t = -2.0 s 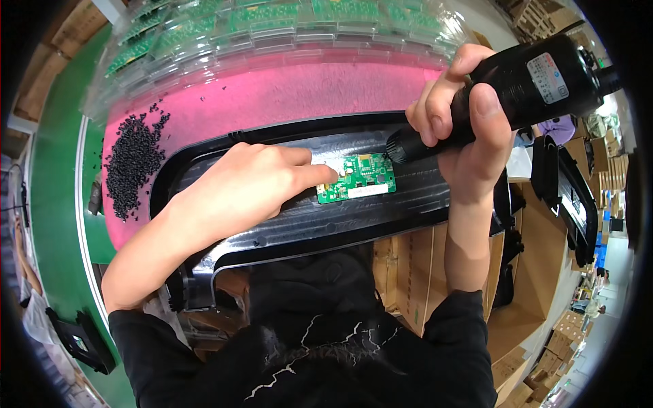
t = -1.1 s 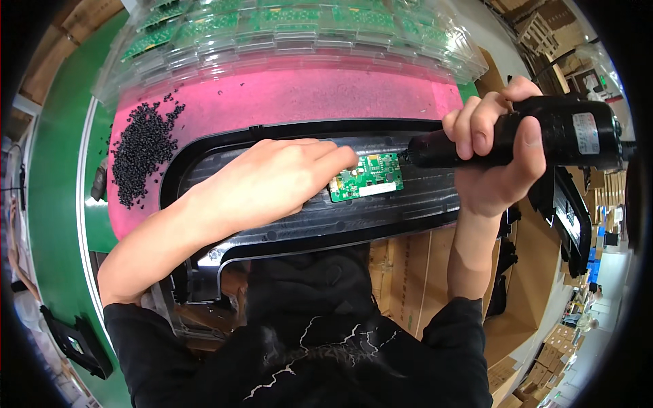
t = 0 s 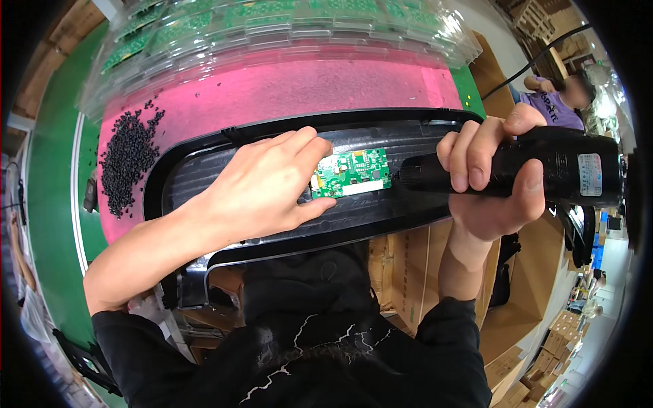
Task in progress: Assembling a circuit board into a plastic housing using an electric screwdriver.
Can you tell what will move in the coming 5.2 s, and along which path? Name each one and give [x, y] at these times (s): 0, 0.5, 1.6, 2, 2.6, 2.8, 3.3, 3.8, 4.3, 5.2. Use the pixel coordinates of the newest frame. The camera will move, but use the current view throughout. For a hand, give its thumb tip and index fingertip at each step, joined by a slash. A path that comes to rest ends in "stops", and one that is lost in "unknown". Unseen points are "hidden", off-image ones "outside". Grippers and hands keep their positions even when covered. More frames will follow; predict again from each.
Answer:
black electric screwdriver: [515, 166] [506, 136] [495, 140] [506, 197] [486, 219] [485, 222] [504, 115] [494, 105] [483, 96] [439, 164]
left hand: [321, 200]/[323, 154] [324, 201]/[323, 158] [317, 201]/[315, 157] [308, 164]/[327, 141] [321, 200]/[350, 153] [313, 195]/[345, 146] [246, 243]/[256, 235] [231, 249]/[230, 243] [232, 241]/[231, 232] [290, 156]/[288, 144]
right hand: [549, 171]/[512, 112] [496, 143]/[475, 93] [490, 167]/[444, 114] [608, 272]/[574, 160] [594, 327]/[576, 182] [582, 334]/[563, 185] [486, 100]/[454, 82] [473, 94]/[449, 92] [445, 111]/[412, 74] [583, 300]/[507, 82]

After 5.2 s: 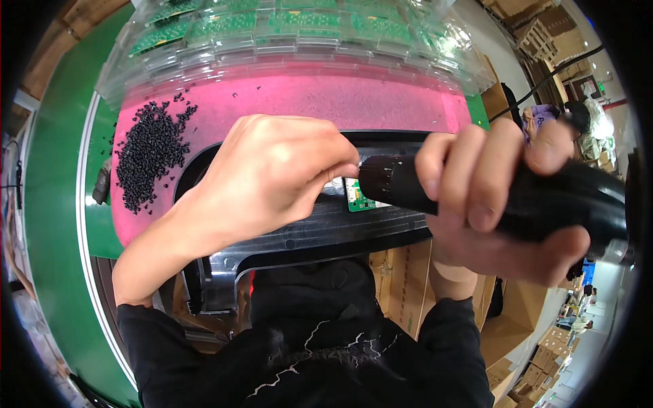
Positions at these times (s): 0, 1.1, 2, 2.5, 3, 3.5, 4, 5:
black electric screwdriver: [500, 194] [456, 105] [508, 203] [499, 196] [478, 199] [471, 212] [479, 220] [475, 210]
left hand: [342, 170]/[343, 159] [331, 157]/[330, 146] [342, 187]/[342, 174] [340, 186]/[346, 164] [338, 179]/[340, 165] [339, 181]/[341, 167] [330, 178]/[337, 164] [335, 177]/[341, 160]
right hand: [579, 276]/[549, 156] [410, 118]/[389, 94] [579, 274]/[537, 165] [527, 235]/[464, 155] [458, 251]/[440, 165] [473, 260]/[449, 178] [478, 293]/[458, 193] [438, 276]/[408, 183]

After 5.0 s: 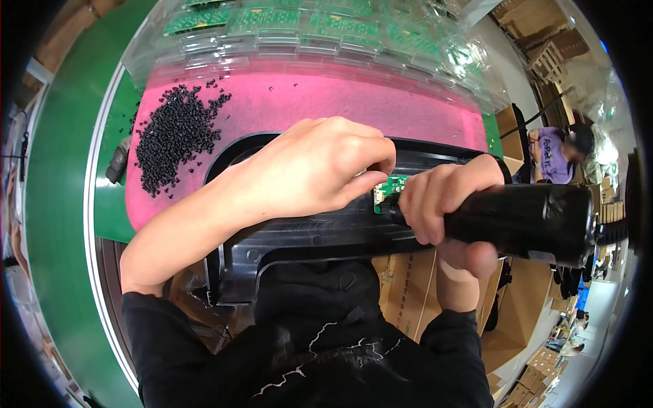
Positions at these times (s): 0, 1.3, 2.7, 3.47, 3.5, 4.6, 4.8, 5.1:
black electric screwdriver: [500, 217] [471, 110] stops
black plastic housing: [357, 219] [20, 164] [43, 254] stops
black plastic housing: hidden [564, 219] [371, 187] [355, 192] stops
green circuit board: hidden hidden [198, 22] [191, 18] [190, 19] [414, 137] [438, 130] [408, 175]
left hand: [372, 178]/[381, 163] [49, 271]/[42, 255] [317, 134]/[310, 114] [294, 132]/[291, 120] [293, 132]/[290, 119] [348, 152]/[392, 90] [381, 150]/[412, 83] [368, 199]/[375, 150]
right hand: [482, 265]/[452, 189] [565, 226]/[557, 231] [380, 284]/[374, 271] [214, 41]/[215, 16] [211, 37]/[212, 13] [444, 135]/[431, 122] [458, 172]/[469, 108] [431, 198]/[439, 157]

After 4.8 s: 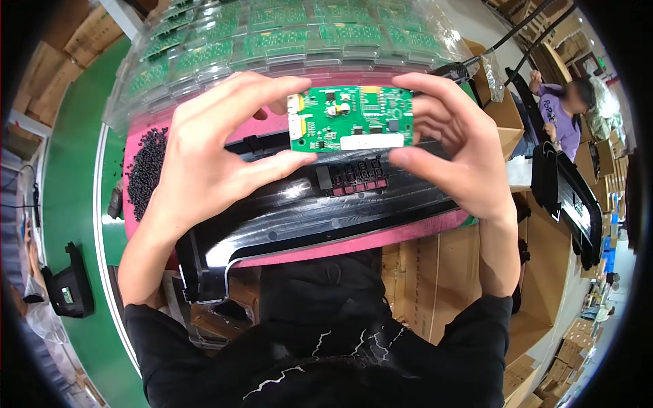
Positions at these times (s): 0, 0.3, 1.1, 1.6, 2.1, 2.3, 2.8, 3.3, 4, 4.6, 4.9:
black electric screwdriver: [441, 75] [441, 75] [441, 75] [441, 75] [377, 56] [356, 42] [319, 97] [398, 121] [409, 115] [414, 108] [422, 106]
green circuit board: [351, 119] [356, 169] [348, 176] [341, 169] stops
bunch of small black screws: hidden hidden hidden hidden hidden hidden [275, 152] [275, 135] [290, 126] [313, 137] [313, 128]
left hand: [300, 155]/[306, 81] [320, 201]/[320, 152] [317, 205]/[316, 156] [185, 130]/[182, 120] [189, 130]/[190, 123] [192, 116]/[194, 105] [257, 149]/[265, 136] [273, 151]/[276, 127] [293, 144]/[296, 124] [295, 144]/[294, 135] [309, 144]/[310, 120]
right hand: [396, 158]/[395, 83] [391, 189]/[391, 144] [386, 192]/[382, 151] [471, 103]/[478, 70] [418, 27]/[444, 17] [403, 17]/[390, 15] [487, 42]/[401, 10] [555, 145]/[475, 31] [532, 114]/[464, 36] [539, 109]/[468, 36] [541, 107]/[464, 31]

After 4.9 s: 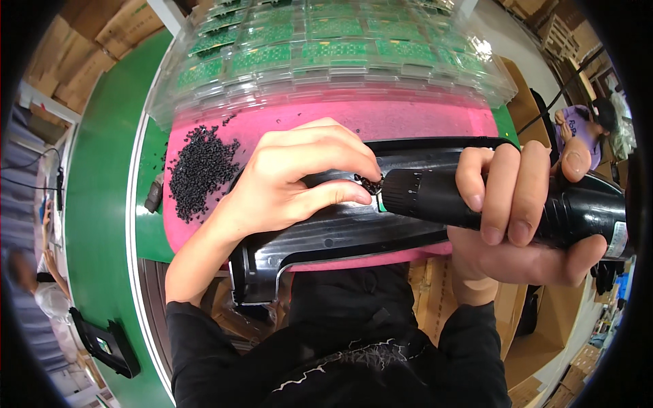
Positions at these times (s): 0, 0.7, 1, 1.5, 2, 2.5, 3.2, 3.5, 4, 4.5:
black electric screwdriver: [505, 204] [543, 180] [528, 170] [515, 168] [489, 259] [409, 301] [429, 179] [447, 137] [422, 117] [331, 338]
bunch of small black screws: [369, 185] hidden hidden hidden [410, 222] [389, 224] hidden hidden hidden hidden
left hand: [364, 203]/[367, 175] [384, 214]/[388, 205] [375, 211]/[382, 205] [347, 208]/[368, 208] [363, 212]/[371, 205] [367, 217]/[375, 207] [357, 181]/[353, 177] [354, 185]/[356, 180] [352, 194]/[352, 187] [367, 203]/[370, 194]
right hand: [604, 266]/[579, 151] [545, 160]/[522, 132] [534, 148]/[504, 124] [527, 154]/[494, 128] [579, 283]/[558, 207] [562, 361]/[573, 256] [468, 172]/[425, 132] [388, 147]/[375, 125] [391, 120]/[361, 108] [556, 364]/[542, 235]

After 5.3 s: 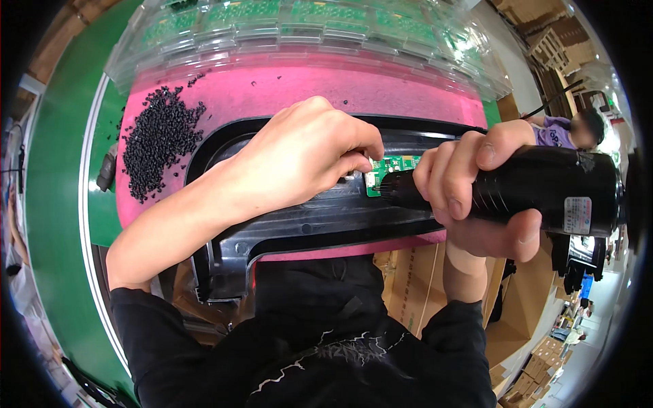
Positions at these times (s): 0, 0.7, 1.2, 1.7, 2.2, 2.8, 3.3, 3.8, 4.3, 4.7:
black electric screwdriver: [505, 190] [506, 198] [501, 168] [520, 211] [536, 188] [531, 188] [532, 173] [482, 108] [475, 95] [475, 95]
black plastic housing: [345, 199] [345, 199] [345, 199] [345, 199] [345, 199] [345, 199] [345, 199] [345, 199] [373, 165] [315, 36]
green circuit board: [394, 174] [394, 174] [394, 174] [394, 174] [394, 174] [394, 174] [394, 174] [394, 174] [364, 165] [246, 71]
black plastic housing: hidden hidden hidden hidden [576, 244] [576, 244] [576, 244] [576, 244] [568, 234] [557, 225]
left hand: [363, 161]/[369, 150] [369, 163]/[350, 155] [358, 166]/[354, 154] [370, 191]/[369, 171] [354, 187]/[369, 157] [352, 182]/[368, 154] [351, 180]/[365, 155] [360, 167]/[381, 140] [253, 130]/[242, 119] [68, 193]/[56, 163]
right hand: [550, 239]/[490, 140] [517, 259]/[471, 142] [537, 269]/[455, 157] [588, 307]/[581, 196] [581, 204]/[541, 148] [578, 195]/[535, 142] [567, 189]/[509, 135] [532, 99]/[518, 99] [587, 212]/[590, 238] [557, 228]/[547, 238]

